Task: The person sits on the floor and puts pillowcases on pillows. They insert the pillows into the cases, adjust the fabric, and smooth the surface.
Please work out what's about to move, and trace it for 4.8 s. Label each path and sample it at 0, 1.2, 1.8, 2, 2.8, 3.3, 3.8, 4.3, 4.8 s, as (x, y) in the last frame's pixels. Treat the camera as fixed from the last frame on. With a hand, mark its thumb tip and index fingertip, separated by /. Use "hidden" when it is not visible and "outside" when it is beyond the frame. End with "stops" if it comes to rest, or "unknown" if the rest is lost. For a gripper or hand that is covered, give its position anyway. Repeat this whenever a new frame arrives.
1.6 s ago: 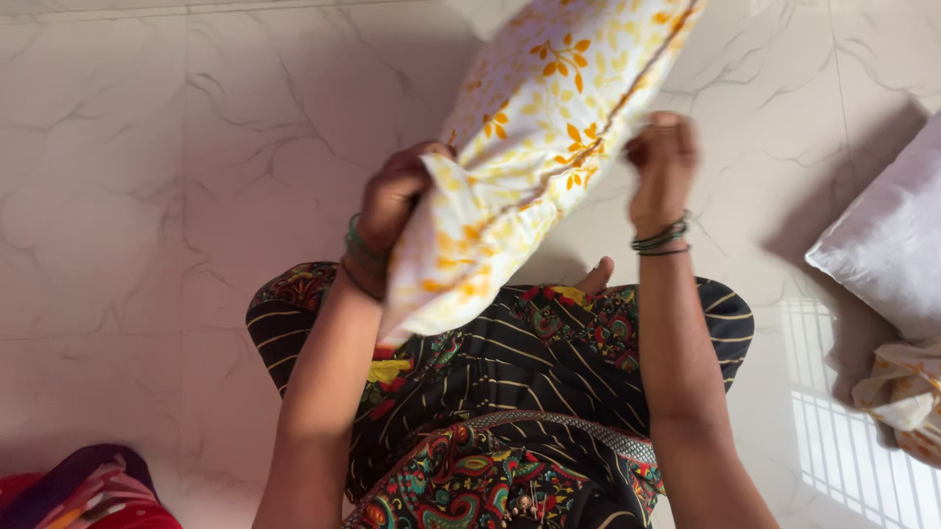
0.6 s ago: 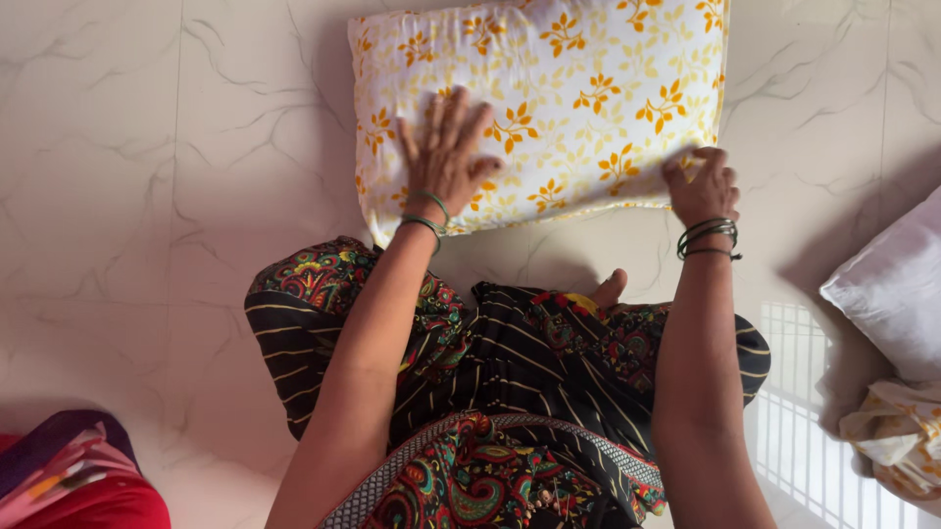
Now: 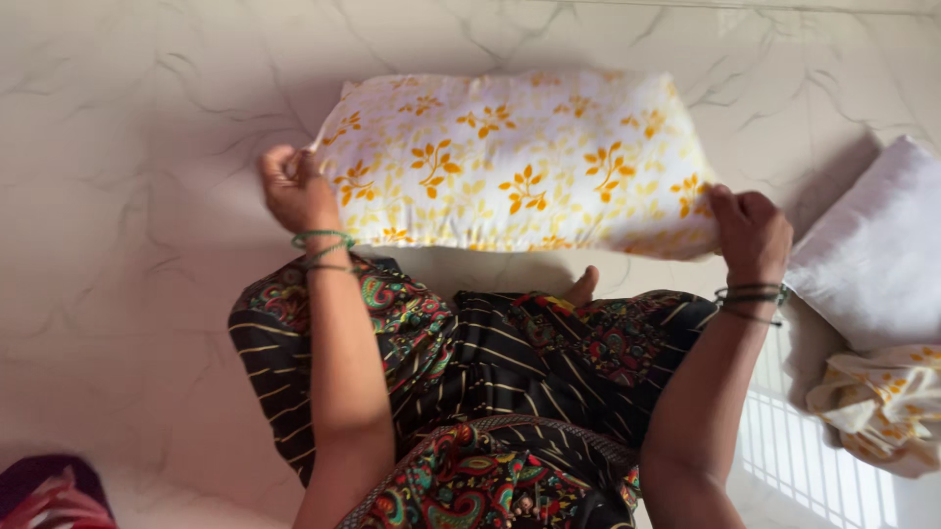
pillow in yellow leaf-print case: (507, 165) (504, 186) (506, 184) (513, 124) (517, 86) (505, 88) (454, 220) (472, 237) (469, 239)
left hand: (314, 153)/(297, 157) (516, 131)/(492, 93) (372, 157)/(357, 182) (340, 141)/(346, 132) (316, 153)/(347, 157) (312, 155)/(329, 156) (177, 200)/(183, 210) (572, 256)/(559, 165) (524, 268)/(504, 196)
right hand: (716, 189)/(727, 194) (591, 129)/(622, 105) (654, 171)/(663, 186) (684, 134)/(675, 143) (663, 176)/(664, 173) (695, 183)/(705, 170) (759, 245)/(775, 229) (550, 230)/(555, 185) (516, 231)/(535, 184)

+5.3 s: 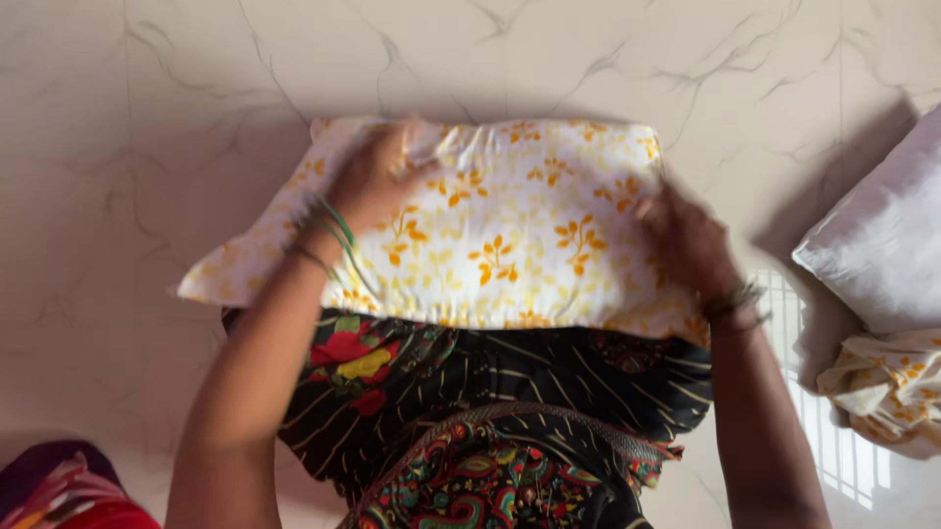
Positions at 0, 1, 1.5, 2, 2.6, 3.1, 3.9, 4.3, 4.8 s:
pillow in yellow leaf-print case: (478, 228) (487, 163) (477, 176) (488, 174) (511, 146) (497, 62) (498, 84) stops
left hand: (433, 183)/(415, 137) (527, 109)/(516, 65) (343, 82)/(298, 68) (244, 4)/(276, 18) outside/(200, 4) (462, 100)/(442, 37) (462, 140)/(437, 84) (463, 134)/(437, 77) (478, 170)/(450, 106)
right hand: (629, 219)/(647, 175) (550, 112)/(572, 69) (661, 83)/(685, 90) (730, 5)/(712, 38) (895, 26)/(870, 24) (538, 130)/(568, 64) (620, 47)/(671, 19) (678, 142)/(678, 147) (681, 136)/(722, 110)

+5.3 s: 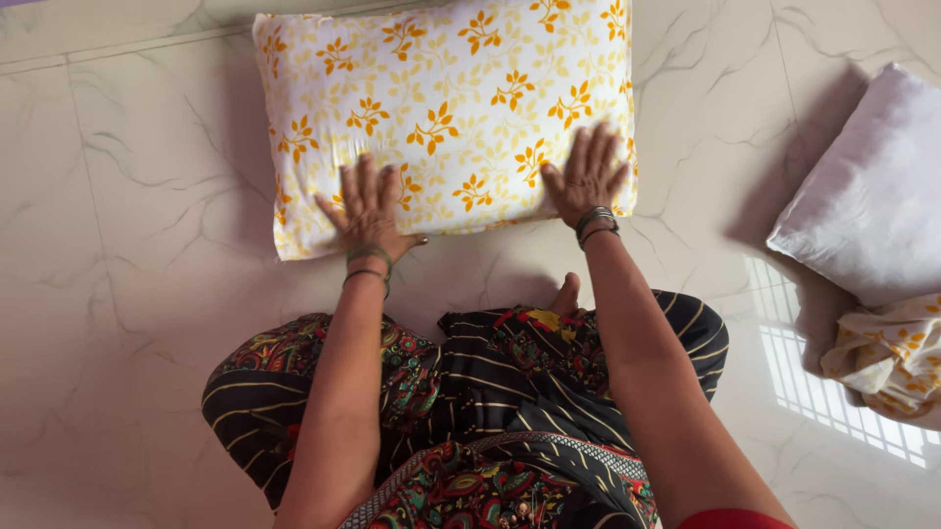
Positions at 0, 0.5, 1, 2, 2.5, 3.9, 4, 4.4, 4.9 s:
pillow in yellow leaf-print case: (448, 121) (454, 111) (463, 215) (471, 222) (471, 230) (457, 125) (448, 117) (436, 120) (451, 128)
left hand: (430, 243)/(394, 164) (346, 213)/(363, 159) (490, 233)/(461, 172) (430, 146)/(404, 120) (313, 153)/(290, 171) (302, 214)/(282, 238) (292, 232)/(290, 253) (294, 233)/(315, 229) (294, 219)/(305, 203)
right hand: (542, 168)/(582, 129) (594, 158)/(621, 134) (493, 213)/(501, 160) (514, 136)/(531, 107) (624, 135)/(651, 120) (619, 178)/(625, 186) (637, 171)/(629, 183) (630, 181)/(603, 174) (648, 171)/(631, 153)

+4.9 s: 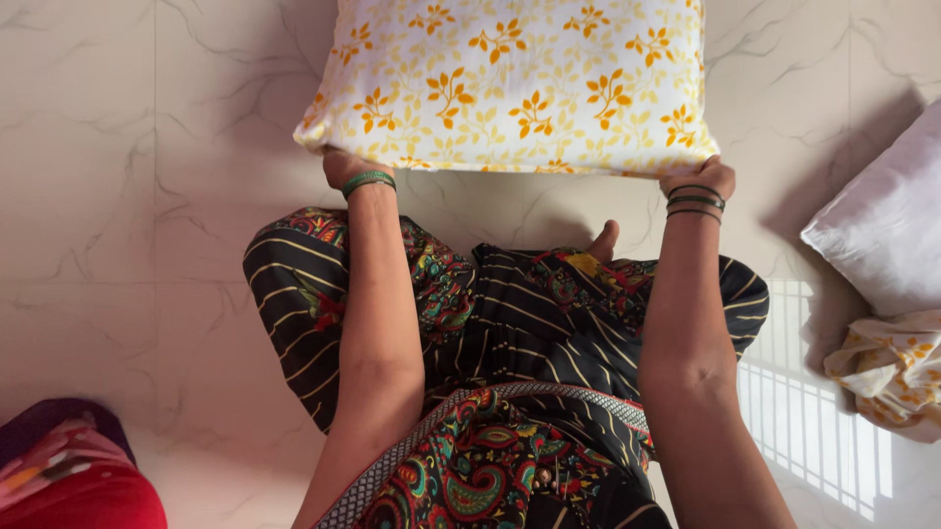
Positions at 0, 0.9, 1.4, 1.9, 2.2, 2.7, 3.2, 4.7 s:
pillow in yellow leaf-print case: (515, 66) (506, 72) (445, 73) (437, 79) (429, 75) (556, 95) (597, 89) (536, 85)
left hand: (329, 137)/(342, 122) (419, 151)/(399, 164) (436, 156)/(376, 144) (499, 251)/(486, 179) (495, 257)/(480, 182) (424, 161)/(415, 128) (399, 145)/(412, 156) (431, 126)/(374, 94)
right hand: (711, 154)/(696, 131) (547, 127)/(577, 81) (443, 152)/(441, 125) (549, 99)/(577, 62) (592, 92)/(628, 65) (597, 197)/(606, 207) (455, 169)/(445, 122) (552, 167)/(622, 79)

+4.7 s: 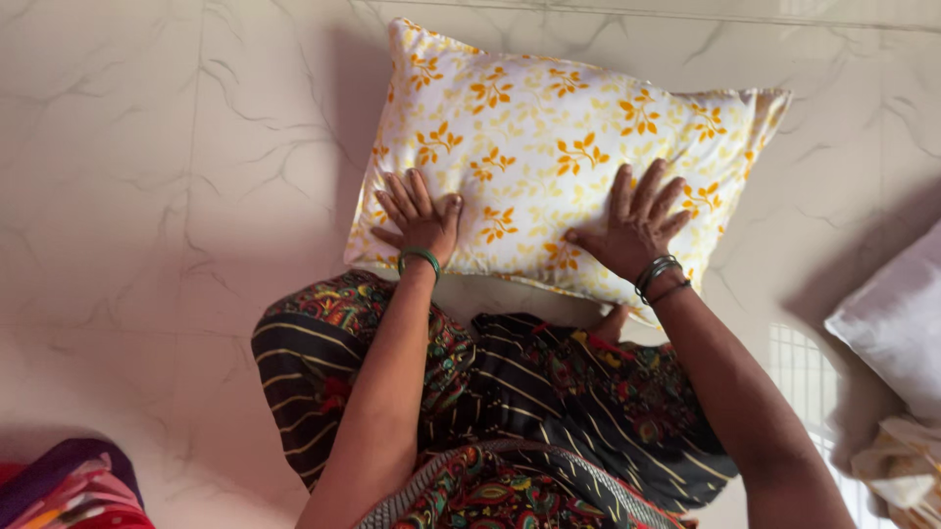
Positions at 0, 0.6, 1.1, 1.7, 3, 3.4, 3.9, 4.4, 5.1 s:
pillow in yellow leaf-print case: (553, 173) (546, 156) (546, 156) (546, 156) (569, 157) (567, 138) (559, 235) (548, 252) (617, 175)
left hand: (458, 197)/(410, 168) (447, 191)/(405, 165) (531, 228)/(524, 137) (509, 231)/(522, 157) (495, 241)/(435, 156) (460, 191)/(415, 140) (387, 202)/(357, 170) (486, 163)/(455, 132) (380, 120)/(365, 101)
right hand: (565, 238)/(628, 165) (562, 198)/(615, 141) (528, 216)/(560, 128) (533, 241)/(560, 142) (624, 264)/(679, 186) (644, 235)/(713, 166) (742, 219)/(753, 203) (674, 178)/(688, 159) outside

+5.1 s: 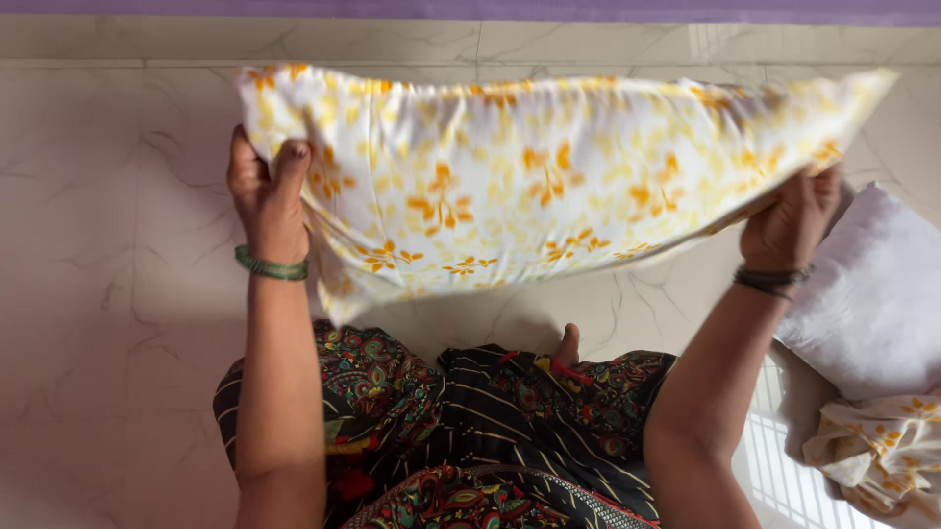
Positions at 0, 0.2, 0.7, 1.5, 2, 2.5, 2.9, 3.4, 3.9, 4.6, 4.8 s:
pillow in yellow leaf-print case: (515, 176) (503, 176) (481, 197) (493, 182) (492, 194) (485, 194) (485, 194) (485, 194) (485, 194) (489, 193) (492, 188)
left hand: (300, 152)/(284, 136) (306, 169)/(291, 154) (209, 175)/(218, 180) (196, 162)/(231, 191) (454, 245)/(431, 167) (460, 241)/(436, 170) (458, 240)/(434, 170) (458, 239)/(434, 171) (461, 240)/(435, 173) (416, 194)/(377, 148) (331, 157)/(316, 160)
right hand: (796, 154)/(801, 133) (821, 153)/(797, 132) (928, 192)/(875, 204) (689, 165)/(700, 143) (470, 220)/(470, 168) (620, 186)/(642, 168) (613, 190)/(618, 185) (614, 205)/(624, 207) (602, 185)/(635, 162) (639, 169)/(664, 159) (665, 163)/(651, 163)

